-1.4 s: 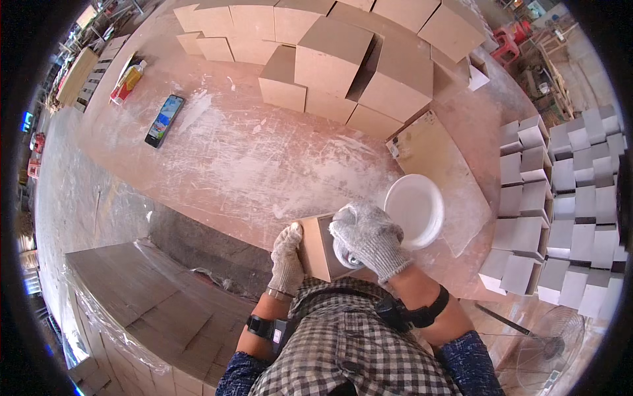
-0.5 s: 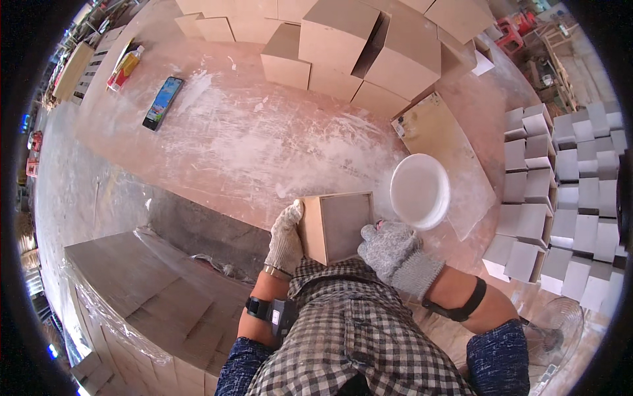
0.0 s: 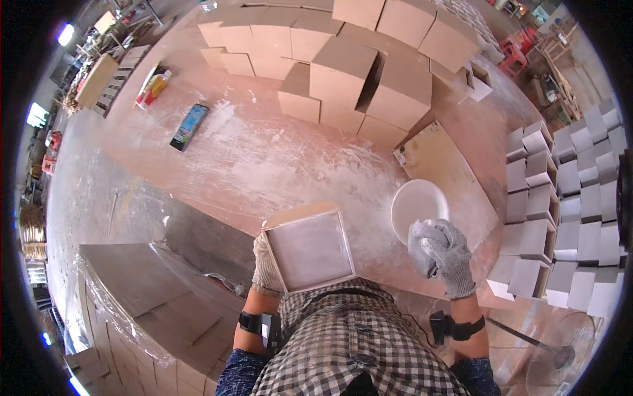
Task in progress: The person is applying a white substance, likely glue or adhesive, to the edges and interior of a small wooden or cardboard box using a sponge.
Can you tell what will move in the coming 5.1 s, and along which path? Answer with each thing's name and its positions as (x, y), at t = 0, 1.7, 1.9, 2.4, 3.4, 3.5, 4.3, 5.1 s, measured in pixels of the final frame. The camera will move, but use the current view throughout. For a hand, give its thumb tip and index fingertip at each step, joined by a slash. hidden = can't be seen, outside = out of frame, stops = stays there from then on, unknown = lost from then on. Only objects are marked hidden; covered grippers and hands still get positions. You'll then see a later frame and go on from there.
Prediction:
small open wooden box: (309, 248) (299, 204) (293, 211) (287, 186) (320, 196) (322, 198) stops
gray-white sponge pad: (422, 250) (295, 254) (314, 205) (335, 220) (366, 232) (365, 229) (363, 206) (346, 214)
left hand: (267, 225)/(285, 222) (259, 199)/(266, 196) (249, 188)/(260, 185) (240, 167)/(258, 165) (314, 233)/(316, 227) (315, 234)/(318, 227) (307, 234)/(311, 227) (309, 235)/(313, 230)
right hand: (425, 245)/(424, 228) (310, 256)/(296, 236) (315, 223)/(295, 198) (330, 231)/(327, 215) (371, 227)/(376, 214) (370, 221)/(373, 209) (357, 204)/(358, 200) (347, 213)/(353, 214)

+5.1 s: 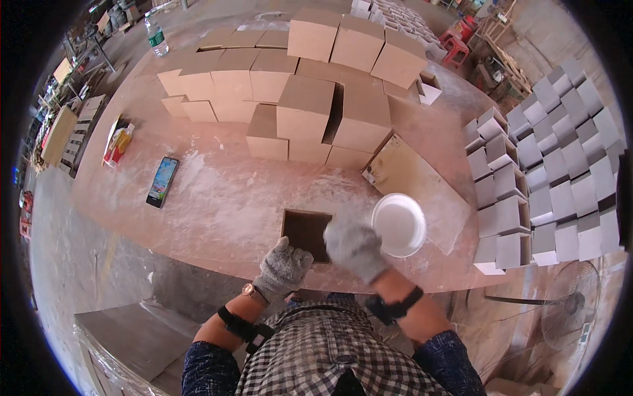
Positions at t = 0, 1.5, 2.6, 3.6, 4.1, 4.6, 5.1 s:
small open wooden box: (307, 235) (324, 228) (302, 228) (315, 229) (310, 225) (318, 226) (323, 223)
gray-white sponge pad: (334, 241) (344, 249) (357, 271) (348, 223) (340, 271) (363, 253) (302, 263)
left hand: (304, 267)/(306, 262) (312, 260)/(308, 248) (283, 265)/(289, 235) (309, 262)/(313, 253) (314, 257)/(311, 252) (295, 238)/(303, 216) (292, 246)/(300, 233)
right hand: (335, 239)/(340, 239) (344, 244)/(351, 244) (356, 266)/(355, 260) (343, 219)/(352, 219) (339, 268)/(338, 259) (359, 239)/(366, 235) (305, 259)/(306, 256)

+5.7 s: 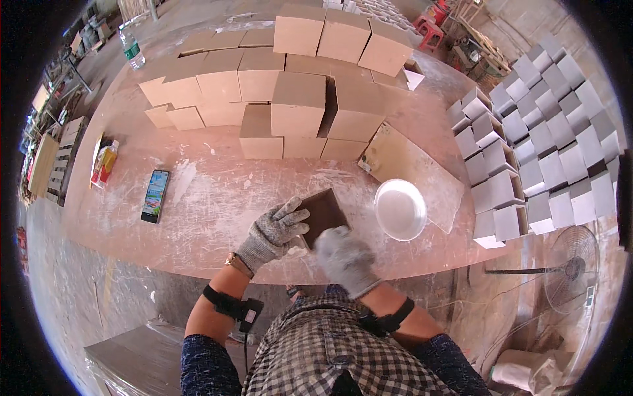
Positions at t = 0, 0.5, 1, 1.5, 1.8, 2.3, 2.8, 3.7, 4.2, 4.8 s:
small open wooden box: (322, 218) (323, 217) (346, 225) (346, 225) (346, 225) (346, 225) (346, 225) (336, 219) (362, 250) (352, 248)
gray-white sponge pad: (323, 251) (368, 249) (381, 261) (421, 253) (443, 251) (458, 262) (434, 245) (415, 215) (404, 213) (429, 212)
left hand: (299, 244)/(302, 230) (307, 244)/(311, 222) (357, 220)/(357, 214) (425, 219)/(420, 226) (439, 223)/(439, 223) (465, 237)/(456, 232) (338, 255)/(337, 236) (327, 246)/(321, 238) (335, 269)/(333, 265) (327, 256)/(327, 252)
right hand: (328, 245)/(332, 245) (378, 238)/(377, 223) (390, 258)/(384, 231) (433, 250)/(415, 233) (439, 263)/(421, 226) (453, 252)/(448, 232) (435, 232)/(429, 225) (413, 216)/(413, 211) (402, 211)/(403, 208) (428, 213)/(421, 205)

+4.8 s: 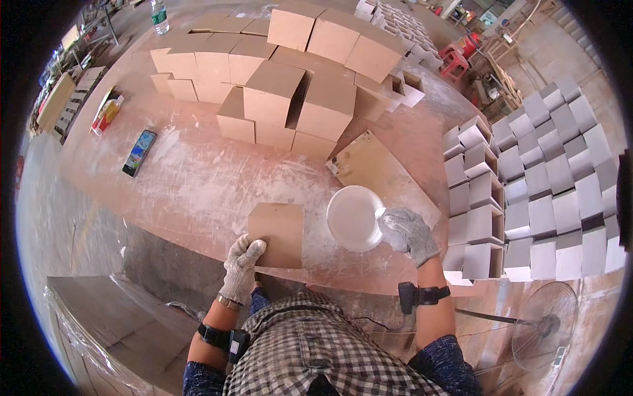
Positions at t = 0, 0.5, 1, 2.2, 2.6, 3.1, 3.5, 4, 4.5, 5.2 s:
small open wooden box: (276, 236) (287, 218) stops
gray-white sponge pad: (390, 229) (386, 234) (384, 231) (380, 247) (380, 248) (376, 243) (372, 236) (382, 237) (386, 231) (376, 219)
left hand: (262, 242)/(265, 238) (262, 240)/(256, 209) (319, 288)/(330, 254) outside/(400, 372) outside/(402, 377) outside/(401, 371) (374, 392)/(412, 352) (381, 384)/(422, 332) (389, 368)/(427, 305) (378, 345)/(396, 311)
right hand: (388, 229)/(383, 219) (382, 231)/(379, 222) (382, 231)/(380, 222) (382, 245)/(382, 238) (380, 244)/(377, 238) (374, 240)/(371, 234) (371, 235)/(368, 229) (379, 236)/(376, 229) (383, 233)/(381, 227) (379, 228)/(377, 220)

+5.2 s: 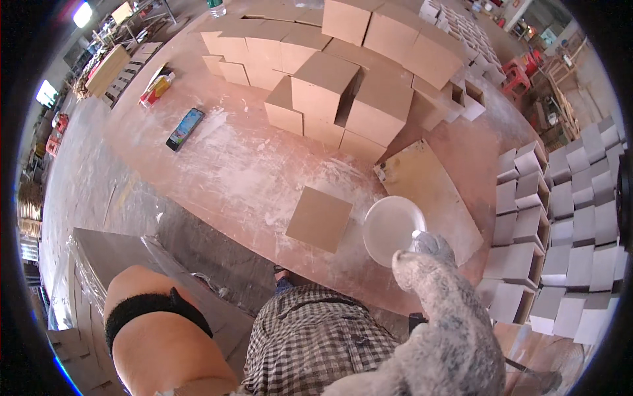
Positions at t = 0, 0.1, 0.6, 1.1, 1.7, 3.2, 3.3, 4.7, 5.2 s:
gray-white sponge pad: (417, 238) (421, 239) (420, 250) (386, 240) (363, 240) (326, 239) (328, 240) (348, 197) (359, 204)
left hand: (367, 385)/(398, 357) (371, 381)/(398, 355) (288, 261)/(295, 240) (299, 246)/(297, 218) (307, 251)/(315, 240) (314, 255)/(320, 242) stops
right hand: (418, 248)/(418, 239) (421, 249)/(421, 240) (419, 252)/(419, 243) (386, 246)/(389, 235) (363, 249)/(365, 236) (328, 236)/(331, 227) (328, 239)/(330, 229) (348, 216)/(347, 204) (362, 220)/(361, 211)

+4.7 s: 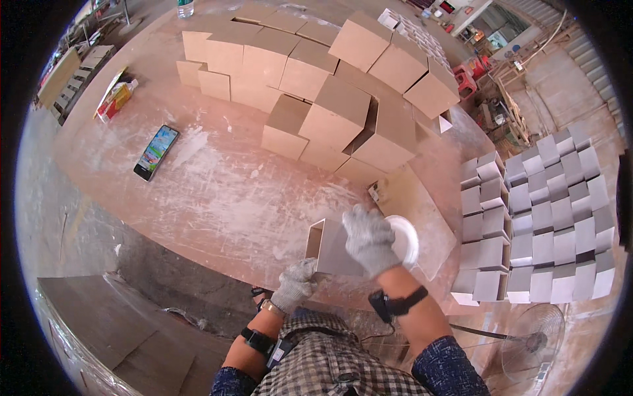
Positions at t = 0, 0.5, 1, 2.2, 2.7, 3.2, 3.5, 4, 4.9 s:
gray-white sponge pad: (350, 222) (359, 226) (349, 254) (331, 211) (354, 207) (320, 227) (324, 277) (323, 270) (324, 231)
right hand: (352, 240)/(349, 228) (364, 240)/(362, 232) (355, 260)/(354, 253) (339, 228)/(337, 220) (359, 214)/(359, 208) (326, 237)/(326, 228) (328, 288)/(324, 278) (329, 275)/(328, 264) (329, 246)/(319, 236)

